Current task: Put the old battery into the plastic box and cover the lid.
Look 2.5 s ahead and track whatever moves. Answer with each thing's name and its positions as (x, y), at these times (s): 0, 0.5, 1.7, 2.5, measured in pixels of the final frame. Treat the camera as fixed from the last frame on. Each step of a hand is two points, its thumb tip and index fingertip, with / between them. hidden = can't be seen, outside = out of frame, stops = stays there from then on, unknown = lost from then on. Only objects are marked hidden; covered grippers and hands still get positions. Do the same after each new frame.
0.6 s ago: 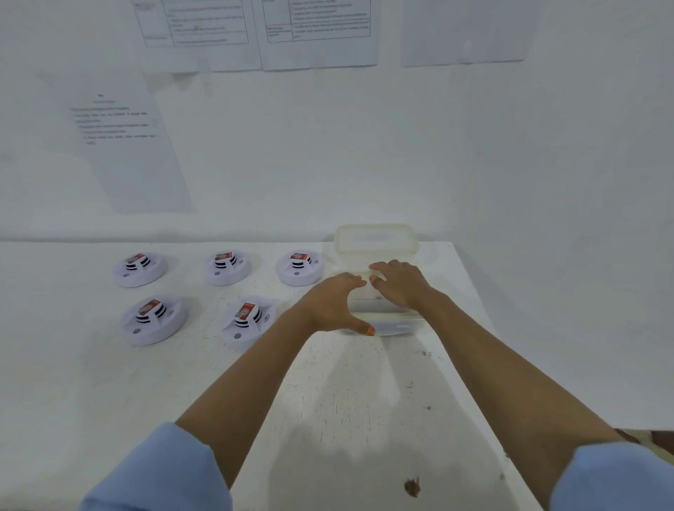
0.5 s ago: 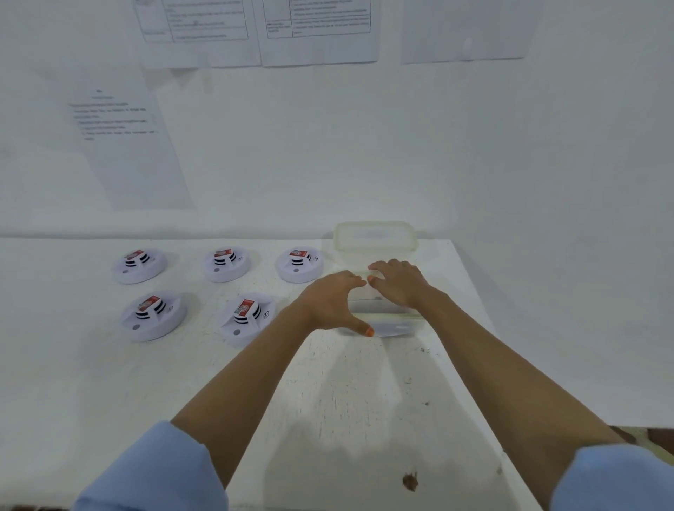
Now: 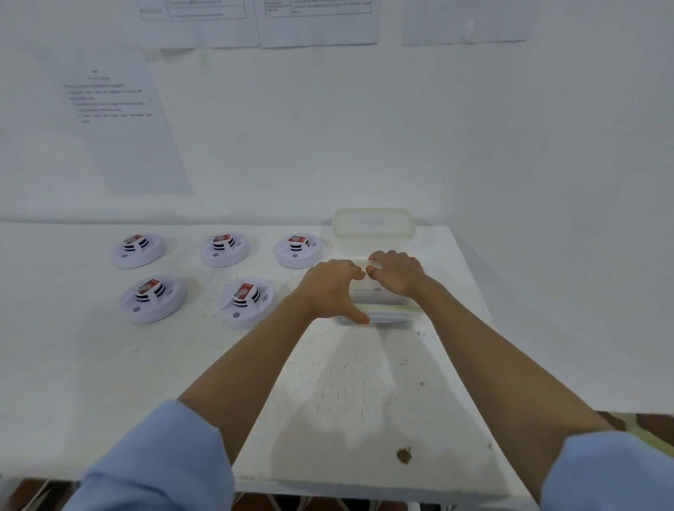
clear plastic box with lid: (376, 292) (375, 292) (371, 290) (374, 272)
left hand: (371, 316)/(365, 269) (371, 315)/(365, 269) (362, 317)/(361, 271) (367, 292)/(364, 252)
right hand: (371, 267)/(371, 259) (371, 266)/(372, 261) (376, 320)/(374, 267) (380, 296)/(376, 248)

